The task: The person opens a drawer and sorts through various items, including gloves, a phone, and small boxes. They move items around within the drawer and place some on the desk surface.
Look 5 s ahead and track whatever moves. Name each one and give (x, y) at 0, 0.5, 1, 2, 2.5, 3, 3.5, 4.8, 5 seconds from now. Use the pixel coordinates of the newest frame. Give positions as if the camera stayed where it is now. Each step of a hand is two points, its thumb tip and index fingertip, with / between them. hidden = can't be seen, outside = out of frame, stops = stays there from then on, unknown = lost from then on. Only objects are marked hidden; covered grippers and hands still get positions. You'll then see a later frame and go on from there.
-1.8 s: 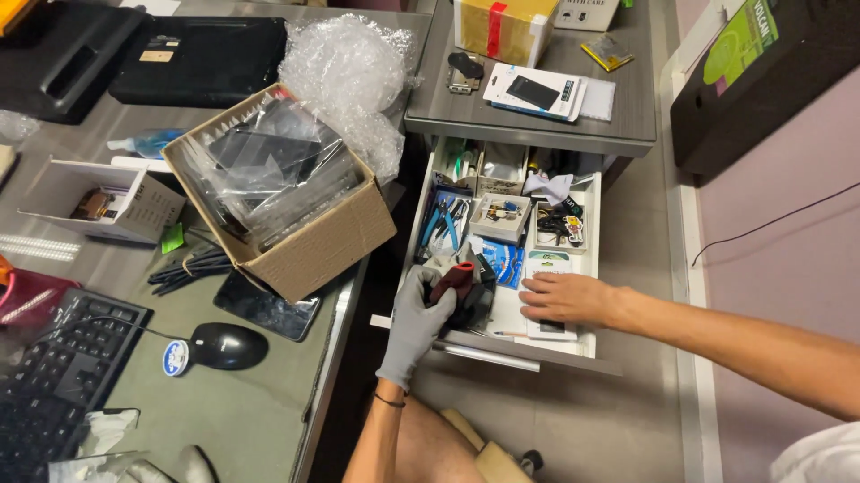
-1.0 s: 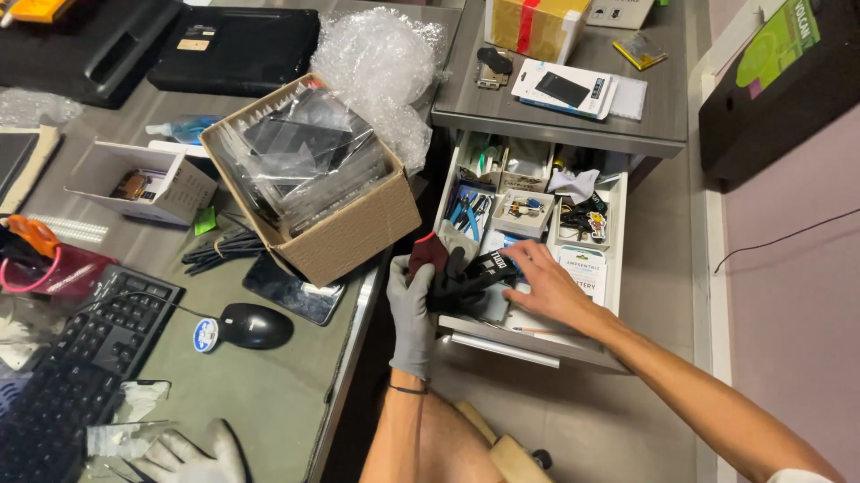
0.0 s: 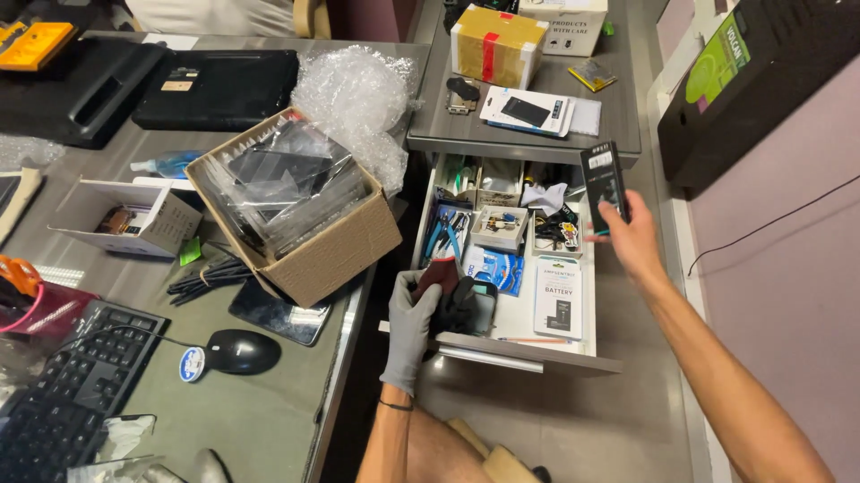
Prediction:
black glove with red cuff: (449, 291) (452, 289) (508, 294) (564, 282) (562, 283) (562, 283) (560, 282) (561, 294) (576, 284)
slim black box: (605, 185) (567, 87) (574, 87) stops
white tissue: hidden hidden hidden hidden hidden (458, 327) (489, 302) (526, 280) (483, 271)
light blue phone: (473, 309) (473, 309) (473, 309) (473, 309) (459, 292) stops
left hand: (439, 285)/(428, 283) (442, 288)/(433, 284) (504, 306)/(502, 283) (459, 314)/(460, 283) (439, 318)/(441, 307) (449, 322)/(439, 314) (457, 277)/(448, 281) (541, 286)/(537, 258) (487, 253)/(477, 264)
right hand: (602, 203)/(608, 194) (581, 116)/(588, 79) (502, 314)/(489, 267) (582, 286)/(585, 270) (580, 283)/(583, 267) (579, 281)/(583, 267) (575, 279)/(579, 268) (566, 299)/(569, 275) (597, 279)/(602, 267)

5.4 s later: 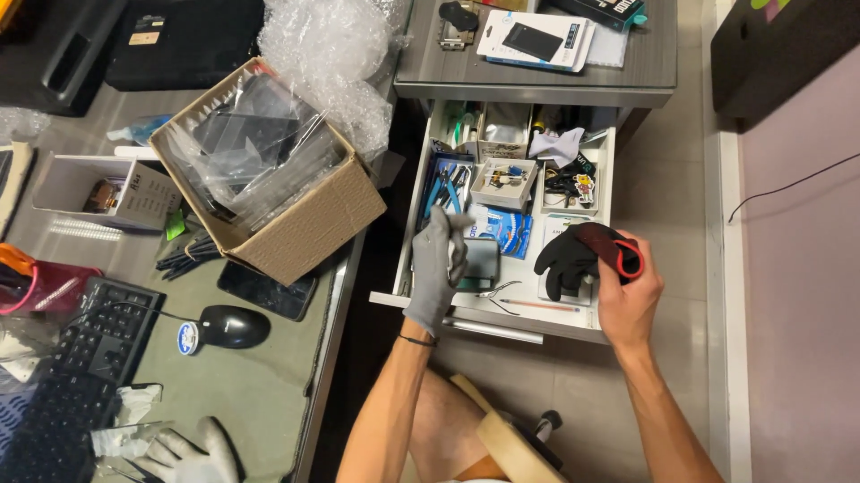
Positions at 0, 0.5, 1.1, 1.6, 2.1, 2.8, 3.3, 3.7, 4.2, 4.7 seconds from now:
white tissue: (454, 244) (447, 244) hidden hidden hidden hidden hidden (130, 407) stops
left hand: (433, 202)/(472, 220) (468, 252)/(437, 190) (426, 219)/(444, 268) (410, 230)/(427, 288) (403, 236)/(431, 270) (391, 276)/(393, 304) (189, 353)/(172, 316) (227, 340)/(156, 328) (391, 301)/(380, 272) (461, 294)/(482, 234)

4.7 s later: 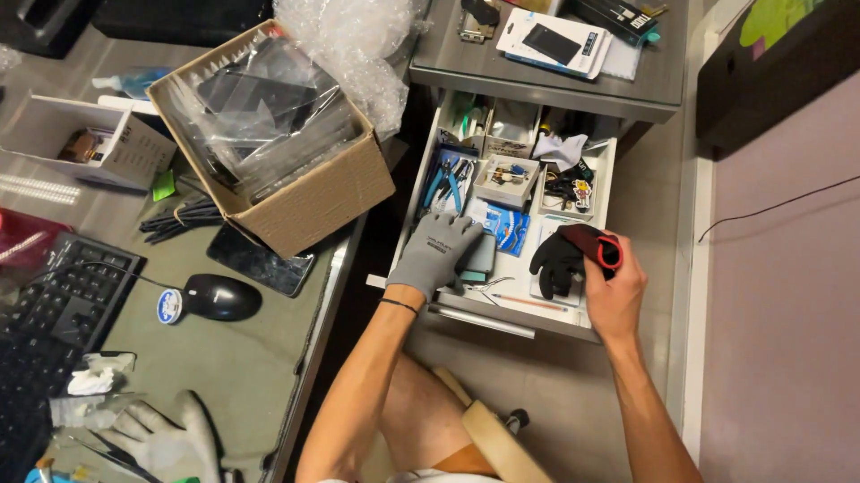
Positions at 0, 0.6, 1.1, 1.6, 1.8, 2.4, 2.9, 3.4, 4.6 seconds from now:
black glove with red cuff: (568, 255) (571, 254) (575, 254) (575, 254) (576, 256) (556, 229) (556, 229) (556, 229) (540, 227)
light blue phone: (462, 251) (466, 255) (468, 257) (466, 266) (464, 269) (463, 274) (465, 269) (463, 272) (457, 271)
small metal nippers: (485, 288) (485, 288) (485, 288) (485, 288) (485, 288) (485, 288) (503, 271) (522, 252) hidden
left hand: (456, 286)/(482, 227) (454, 277)/(482, 232) (444, 274)/(483, 229) (447, 284)/(474, 242) (446, 279)/(469, 249) (446, 276)/(468, 252) (449, 270)/(469, 248) (470, 296)/(466, 257) (463, 229)/(446, 229)
right hand: (586, 254)/(596, 238) (590, 253)/(601, 239) (595, 251)/(604, 239) (594, 253)/(605, 240) (595, 254)/(606, 241) (551, 264)/(541, 249) (514, 285)/(510, 281) (545, 245)/(553, 241) (536, 244)/(537, 228)

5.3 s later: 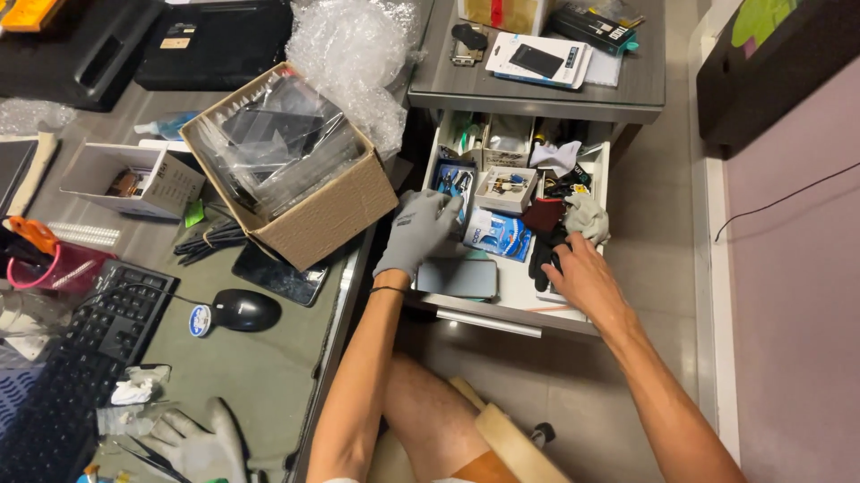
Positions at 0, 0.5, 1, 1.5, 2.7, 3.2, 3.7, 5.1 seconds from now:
black glove with red cuff: (547, 241) (546, 270) (546, 275) (546, 275) (546, 275) (554, 287) (560, 275) (444, 218)
crumpled pale grey glove: (586, 217) (588, 216) (594, 212) (594, 212) (594, 212) (582, 216) (572, 220) (445, 177)
small white tray of parts: (507, 188) (507, 188) (518, 189) (567, 212) (561, 233) (589, 227) (629, 226) (551, 260)
left hand: (463, 201)/(456, 210) (459, 219)/(455, 219) (467, 199)/(470, 196) (493, 205)/(487, 202) (497, 294)/(498, 266) (542, 284)/(549, 249) (560, 250)/(563, 253) (510, 256)/(507, 242)
right hand: (547, 270)/(557, 254) (542, 246)/(561, 246) (530, 217)/(531, 210) (580, 248)/(581, 242) (575, 273)/(575, 272) (601, 271)/(603, 270) (638, 272)/(642, 273) (572, 297)/(572, 297)

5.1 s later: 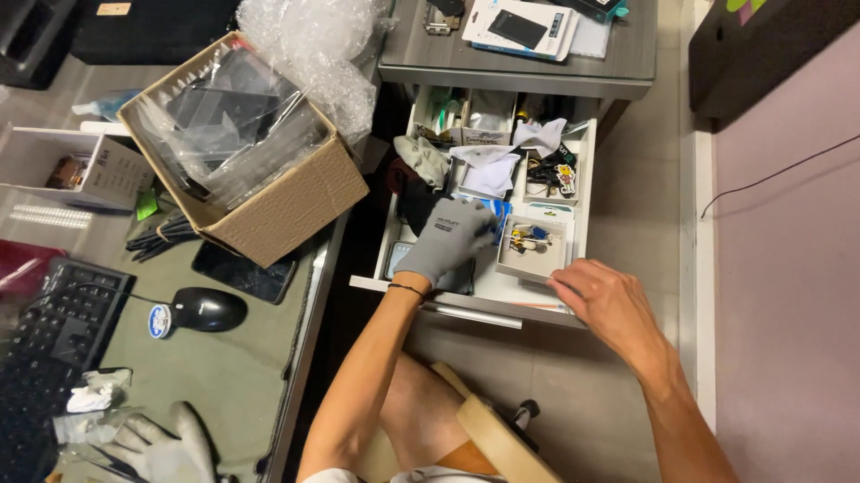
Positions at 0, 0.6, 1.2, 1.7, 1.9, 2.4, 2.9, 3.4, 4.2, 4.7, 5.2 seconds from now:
black glove with red cuff: (419, 204) (400, 186) stops
small white tray of parts: (532, 247) (591, 232) (611, 233) (612, 231) (597, 230) (532, 242) (537, 221) (530, 223) stops
white battery package: (548, 241) (548, 241) (549, 241) (544, 235) (509, 218) (441, 189) (454, 203) (471, 205) (513, 281) (514, 280) (502, 280)
left hand: (491, 240)/(488, 226) (522, 279)/(581, 258) (554, 301)/(553, 280) (551, 253)/(567, 264) (513, 237)/(530, 239) (465, 221)/(474, 203) (477, 228)/(483, 211) (482, 246)/(484, 222) (446, 215)/(447, 207) stops
right hand: (554, 286)/(553, 285) (611, 277)/(615, 282) (629, 279)/(630, 285) (630, 279)/(630, 284) (618, 275)/(620, 280) (549, 276)/(558, 278) (555, 250)/(563, 248) (489, 203)/(481, 203) (528, 269)/(514, 259) (535, 276)/(537, 268) (499, 290)/(505, 303)

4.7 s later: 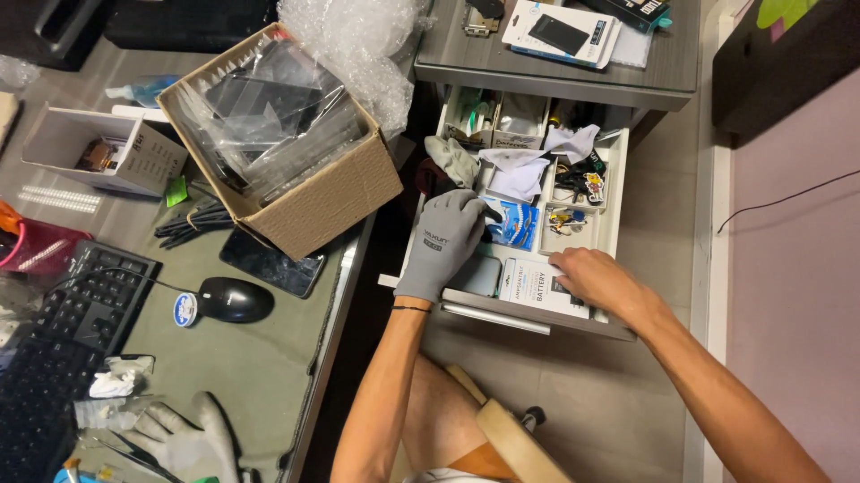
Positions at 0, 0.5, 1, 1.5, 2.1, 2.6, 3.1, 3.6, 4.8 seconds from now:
black glove with red cuff: (437, 185) (437, 185) (437, 185) (437, 185) (446, 193) (446, 206) (468, 233) (451, 240) (480, 259)
crumpled pale grey glove: (453, 160) (453, 160) (453, 160) (453, 160) (453, 160) (450, 161) (484, 199) (569, 224) (572, 227)
left hand: (479, 216)/(481, 210) (478, 220)/(480, 210) (477, 219)/(477, 211) (476, 221)/(478, 211) (469, 221)/(467, 217) (458, 231)/(450, 249) (469, 249)/(468, 205) (439, 243)/(446, 205) (462, 262)/(478, 223)
right hand: (560, 284)/(562, 275) (529, 296)/(533, 309) (527, 317)/(507, 308) (565, 328)/(549, 318) (582, 266)/(560, 255) (459, 200)/(455, 174) (491, 237)/(499, 226) (588, 236)/(580, 226) (516, 259)/(506, 234)

